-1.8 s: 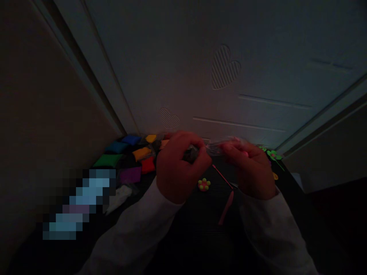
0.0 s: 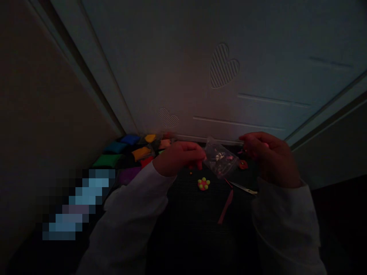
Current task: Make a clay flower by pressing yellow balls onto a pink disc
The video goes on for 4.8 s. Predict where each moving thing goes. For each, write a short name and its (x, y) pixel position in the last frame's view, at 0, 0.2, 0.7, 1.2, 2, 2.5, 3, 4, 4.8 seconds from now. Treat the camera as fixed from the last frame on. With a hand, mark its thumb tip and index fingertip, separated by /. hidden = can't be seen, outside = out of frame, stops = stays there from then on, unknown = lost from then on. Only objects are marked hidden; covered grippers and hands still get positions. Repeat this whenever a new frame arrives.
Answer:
clear plastic bag: (220, 158) (228, 175) (230, 178) (215, 144) (216, 165) (214, 159) (210, 156) (214, 163) (210, 165)
pink clay lump: (265, 145) (245, 155) (245, 152) (242, 154) (237, 156) (236, 150) (227, 150) (229, 157) (218, 166)
left hand: (208, 154)/(204, 160) (214, 168)/(210, 175) (217, 170)/(214, 179) (199, 145)/(201, 151) (226, 183)/(223, 145) (226, 174)/(222, 144) (222, 172)/(218, 140) (221, 169)/(222, 146) (220, 173)/(223, 158)
right hand: (244, 140)/(239, 141) (227, 154)/(224, 158) (227, 152)/(227, 158) (239, 145)/(230, 140) (222, 158)/(223, 164) (227, 153)/(225, 151) (233, 160)/(223, 143) (230, 162)/(228, 150) (220, 170)/(215, 161)

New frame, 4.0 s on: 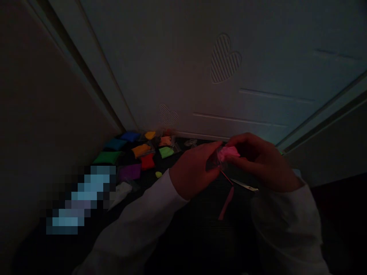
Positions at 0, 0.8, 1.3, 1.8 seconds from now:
pink clay lump: (229, 154) (218, 163) (222, 159) (219, 163)
left hand: (220, 166)/(222, 143) (220, 171)/(223, 155) (218, 172)/(222, 151) (224, 169)/(222, 159)
right hand: (230, 159)/(228, 147) (220, 168)/(215, 158) (225, 164)/(221, 153) (222, 169)/(217, 159)

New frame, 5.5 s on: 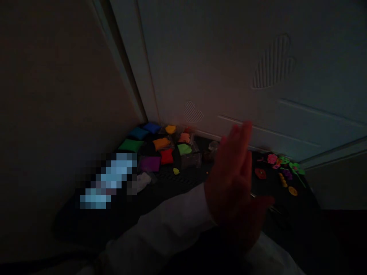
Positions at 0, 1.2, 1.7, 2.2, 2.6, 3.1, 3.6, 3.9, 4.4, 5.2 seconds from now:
pink clay lump: hidden (257, 190) (214, 195) (211, 215) (208, 212) (208, 212) (203, 206) stops
pink plastic clay knife: (249, 210) (249, 210) (249, 210) (249, 210) (249, 210) (249, 210) (245, 211) (246, 216) (216, 212) (210, 211)
left hand: (260, 178)/(292, 167) (284, 213)/(270, 159) (220, 194)/(217, 184) (214, 223)/(213, 210) (212, 217)/(209, 207) (211, 217)/(210, 206) (202, 214)/(205, 206) (200, 215)/(203, 205) (202, 215)/(202, 209) (203, 215)/(203, 209)

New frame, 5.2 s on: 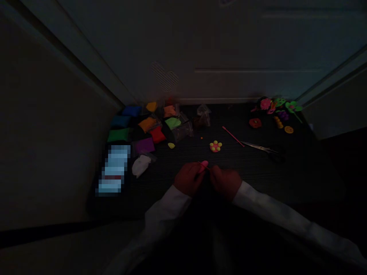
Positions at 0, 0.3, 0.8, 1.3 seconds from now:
pink plastic clay knife: (208, 168) (210, 169) (214, 170) (217, 171)
left hand: (203, 173)/(203, 168) (204, 172)/(203, 171) (203, 172)/(204, 169) (186, 158)/(188, 152)
right hand: (211, 174)/(213, 175) (208, 175)/(208, 171) (210, 175)/(210, 169) (225, 178)/(222, 173)

